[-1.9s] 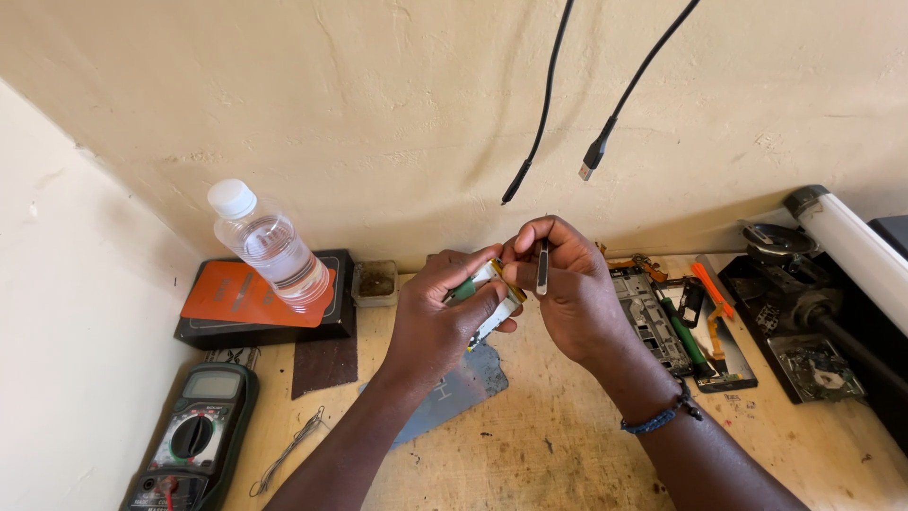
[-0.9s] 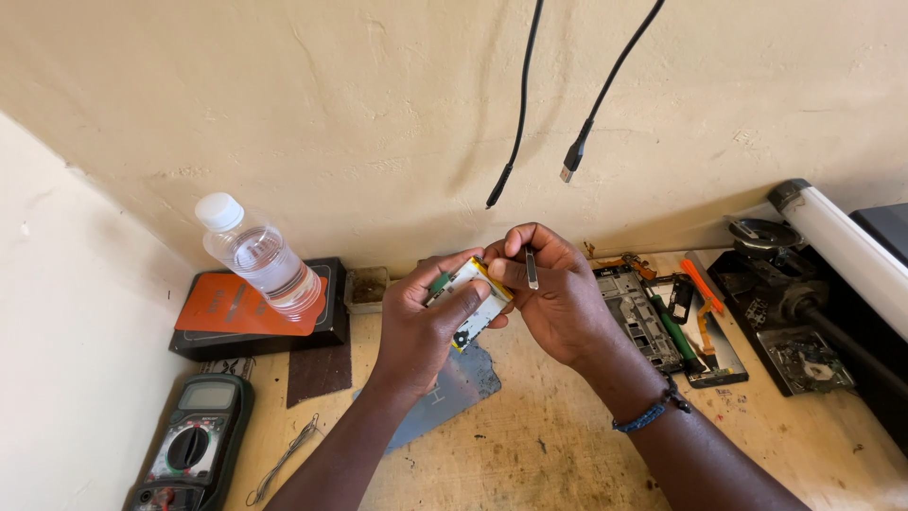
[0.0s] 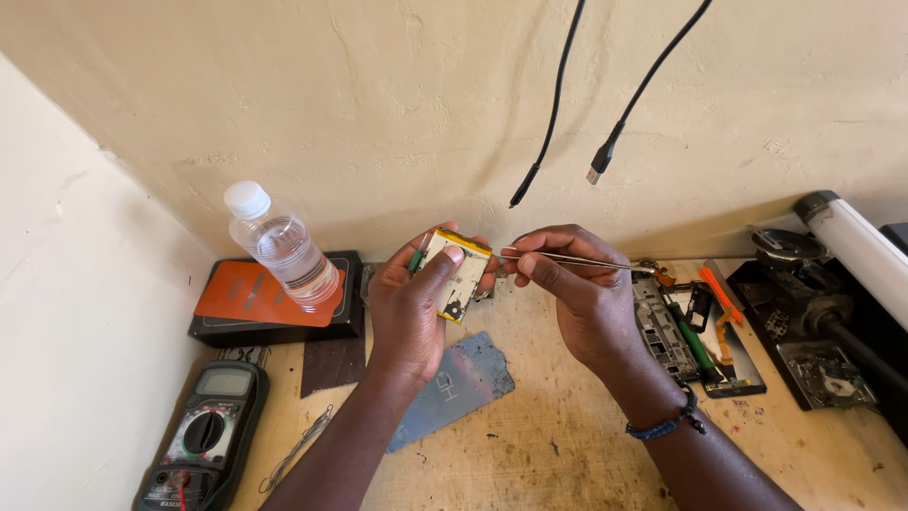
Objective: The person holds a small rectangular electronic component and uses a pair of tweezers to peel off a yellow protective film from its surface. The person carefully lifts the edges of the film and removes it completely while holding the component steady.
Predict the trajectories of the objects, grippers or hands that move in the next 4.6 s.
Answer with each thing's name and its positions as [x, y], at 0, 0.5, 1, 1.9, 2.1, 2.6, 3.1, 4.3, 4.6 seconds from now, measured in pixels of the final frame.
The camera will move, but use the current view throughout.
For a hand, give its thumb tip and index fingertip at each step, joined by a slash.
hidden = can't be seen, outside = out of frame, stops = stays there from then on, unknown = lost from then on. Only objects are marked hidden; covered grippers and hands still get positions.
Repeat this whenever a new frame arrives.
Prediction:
white phone battery with yellow edges: [451, 275] [454, 277] [454, 279] [461, 283] [460, 283] [459, 283] [458, 282] [475, 296] [465, 290]
metal tweezers: [573, 260] [572, 261] [571, 260] [575, 257] [571, 255] [568, 255] [572, 262] [554, 277] [597, 253]
strip of yellow film: [464, 241] [466, 244] [467, 244] [474, 251] [473, 251] [472, 251] [471, 253] [492, 271] [481, 264]
left hand: [464, 251]/[459, 225] [459, 253]/[461, 232] [457, 252]/[462, 233] [467, 258]/[471, 240] [468, 257]/[470, 241] [471, 257]/[469, 246] [469, 255]/[467, 243] [492, 279]/[488, 250] [482, 269]/[475, 247]
right hand: [518, 259]/[521, 246] [516, 262]/[519, 243] [518, 260]/[522, 241] [519, 260]/[521, 247] [524, 256]/[523, 244] [528, 250]/[524, 240] [509, 260]/[516, 244] [517, 281]/[512, 288] [542, 245]/[540, 241]

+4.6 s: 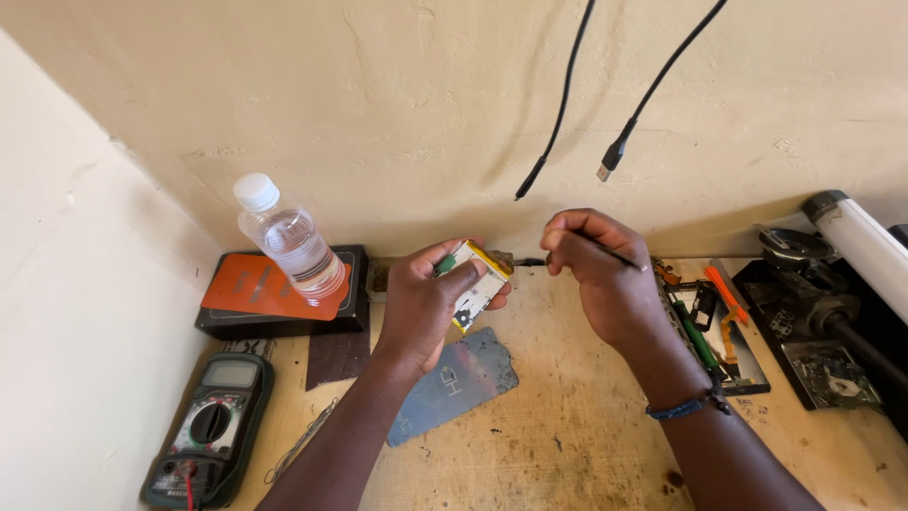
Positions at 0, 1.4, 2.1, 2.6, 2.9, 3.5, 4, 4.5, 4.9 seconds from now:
white phone battery with yellow edges: [472, 285] [484, 292] [473, 285] [473, 284] [481, 287] [482, 288] [486, 292] stops
metal tweezers: [606, 250] [565, 287] [580, 265] [576, 271] [580, 270] [587, 272] [586, 275] [585, 280] [585, 285]
strip of yellow film: [490, 260] [501, 267] [493, 261] [493, 259] [502, 265] [506, 267] [508, 270] stops
left hand: [491, 264]/[483, 242] [500, 278]/[500, 246] [492, 269]/[489, 240] [490, 267]/[490, 240] [497, 272]/[500, 241] [498, 274]/[506, 243] [501, 276]/[509, 245] [508, 281]/[517, 253] [509, 278]/[518, 252]
right hand: [550, 241]/[548, 237] [521, 269]/[523, 278] [523, 262]/[518, 266] [519, 275]/[519, 278] [522, 276]/[527, 281] [524, 276]/[534, 280] [524, 275]/[530, 280] [528, 269]/[531, 274] [538, 260]/[536, 267]

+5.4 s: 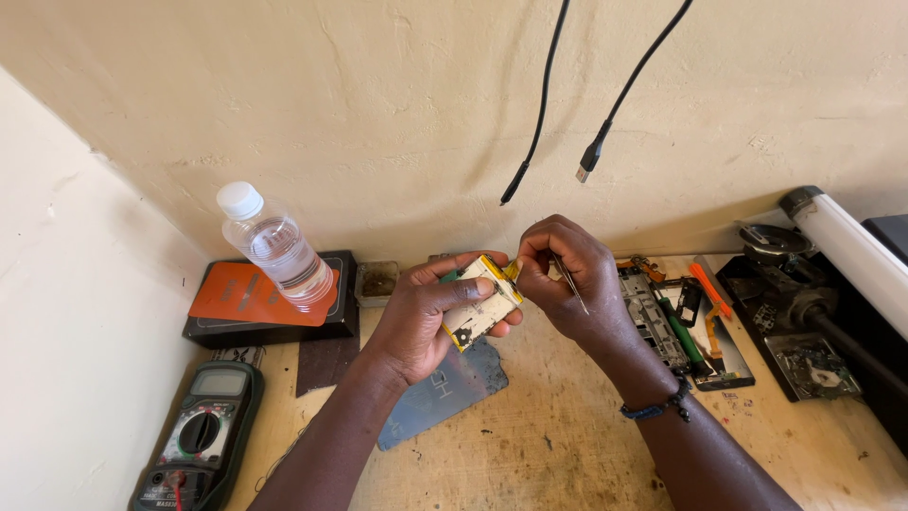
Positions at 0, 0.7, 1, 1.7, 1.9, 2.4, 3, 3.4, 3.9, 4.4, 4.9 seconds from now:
white phone battery with yellow edges: [478, 301] [490, 309] [502, 334] [471, 306] [457, 290] [418, 261] [461, 296] [452, 280] stops
metal tweezers: [570, 282] [577, 280] [644, 241] [578, 271] [570, 273] [535, 297] [543, 299] [555, 277] [555, 272] [564, 264] [563, 263]
strip of yellow film: [506, 270] [518, 264] [570, 212] [515, 263] [506, 263] [499, 243] [500, 262] [495, 261] [502, 261] stops
left hand: [498, 285]/[508, 258] [508, 296]/[518, 265] [523, 331]/[540, 291] [487, 287]/[498, 263] [470, 273]/[484, 247] [426, 243]/[428, 212] [480, 285]/[486, 261] [464, 263]/[466, 237] [462, 259]/[468, 233] [458, 261]/[462, 234] [467, 278]/[476, 250]
right hand: [526, 257]/[526, 266] [539, 249]/[536, 257] [604, 215]/[597, 215] [522, 257]/[516, 250] [521, 254]/[511, 249] [531, 242]/[522, 238] [510, 249]/[499, 247] [514, 253]/[498, 248] [519, 249]/[505, 242] [517, 256]/[508, 243] [516, 233]/[507, 255]

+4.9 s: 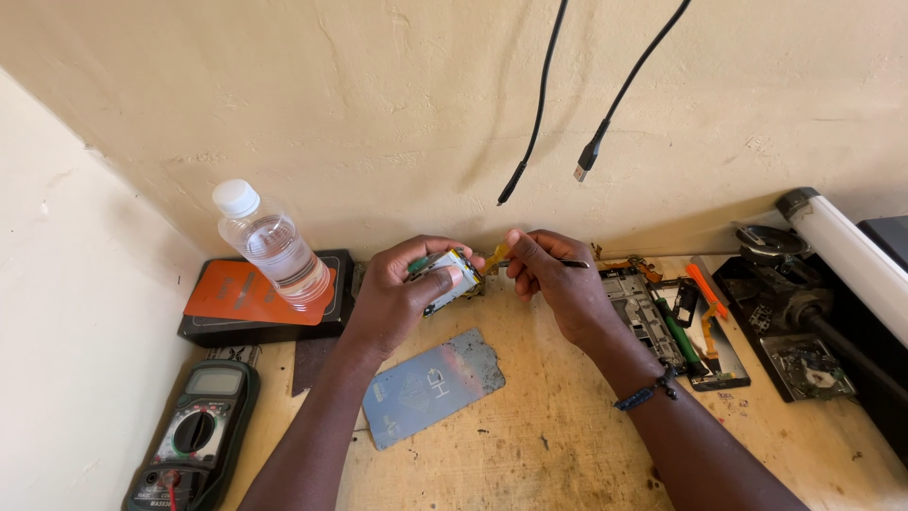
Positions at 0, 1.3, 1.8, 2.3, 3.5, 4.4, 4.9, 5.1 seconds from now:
white phone battery with yellow edges: [444, 281] [437, 269] [461, 283] [466, 287] [475, 268] [484, 291] [474, 286] [477, 293]
metal tweezers: [559, 263] [553, 264] [561, 286] [555, 290] [563, 276] [572, 272] [582, 274] [582, 267]
left hand: [463, 277]/[472, 249] [443, 252]/[446, 225] [469, 268]/[467, 239] [481, 274]/[479, 242] [455, 245]/[415, 235] [466, 262]/[469, 248] [484, 270]/[483, 250] [489, 279]/[485, 255]
right hand: [513, 233]/[504, 254] [511, 248]/[513, 260] [493, 266]/[493, 270] [496, 267]/[502, 274] [499, 264]/[498, 265] [507, 246]/[495, 246] [535, 222]/[508, 245] [545, 225]/[515, 240]

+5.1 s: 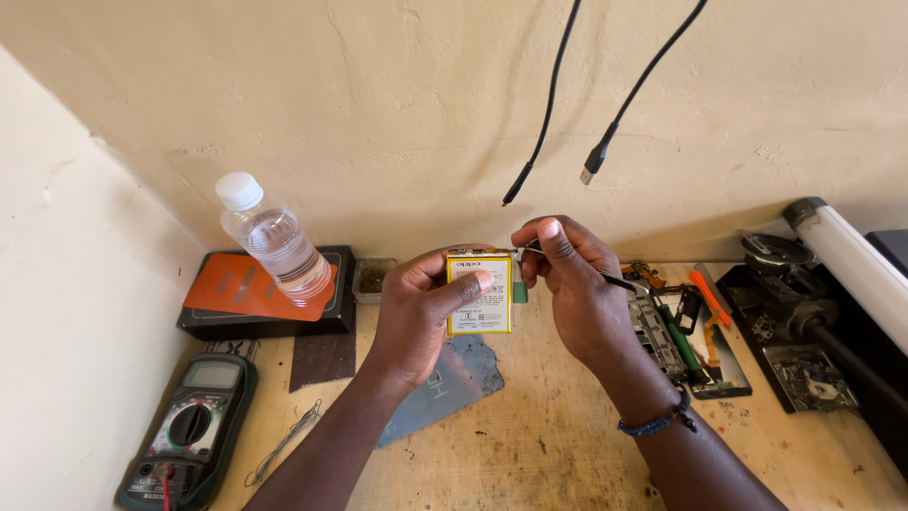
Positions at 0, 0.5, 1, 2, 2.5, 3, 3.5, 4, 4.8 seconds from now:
metal tweezers: [586, 270] [609, 238] [589, 241] [557, 271] [550, 280] [539, 305] [530, 320] [522, 327] [502, 337]
left hand: [492, 279]/[488, 255] [497, 281]/[494, 250] [500, 288]/[499, 257] [488, 287]/[488, 248] [475, 267]/[491, 263] [472, 265]/[484, 282] [470, 265]/[478, 287] [469, 267]/[479, 290] [475, 270]/[484, 298]
right hand: [550, 226]/[519, 240] [544, 246]/[555, 232] [521, 255]/[533, 247] [512, 273]/[503, 275] [499, 287]/[498, 282] [490, 284]/[500, 284] [488, 281]/[496, 286] [488, 281]/[493, 287] [505, 281]/[499, 295]

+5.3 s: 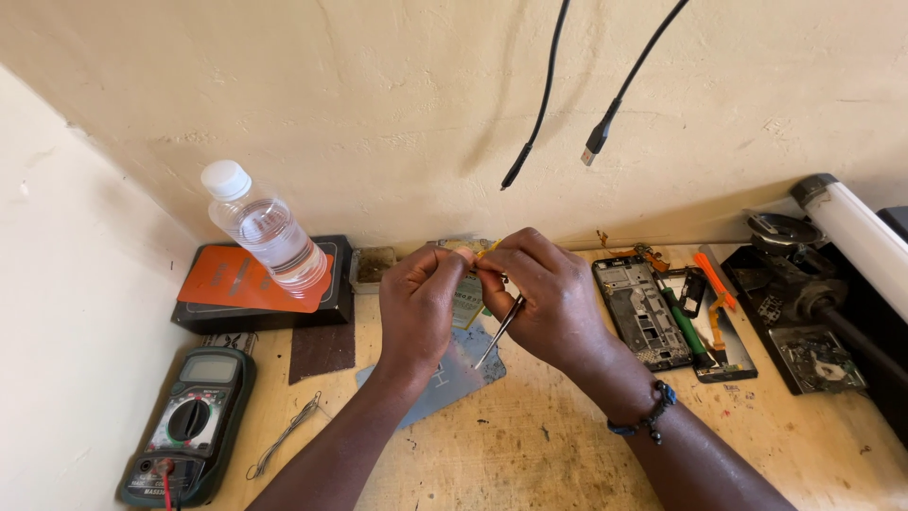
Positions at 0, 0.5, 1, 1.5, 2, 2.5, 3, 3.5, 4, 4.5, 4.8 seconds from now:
white phone battery with yellow edges: [465, 294] [468, 292] [466, 284] [469, 279] [473, 280] [471, 280] [472, 280] [469, 264] stops
metal tweezers: [502, 328] [483, 336] [602, 228] [606, 235] [586, 242] [582, 244] [592, 237] [572, 214] [566, 217] [577, 217] [576, 219]
left hand: [458, 249]/[471, 283] [467, 254]/[476, 288] [449, 232]/[472, 241] [484, 257]/[477, 230] [486, 258]/[488, 228] [483, 252]/[487, 225] [486, 255]/[488, 226] [495, 263]/[496, 236] [489, 263]/[493, 251] stops
right hand: [490, 261]/[480, 272] [491, 277]/[482, 289] [616, 178]/[537, 231] [537, 238]/[546, 220] [514, 250]/[538, 234] [504, 252]/[530, 237] [518, 242]/[541, 226] [532, 221]/[538, 222] [526, 233]/[532, 230] stops

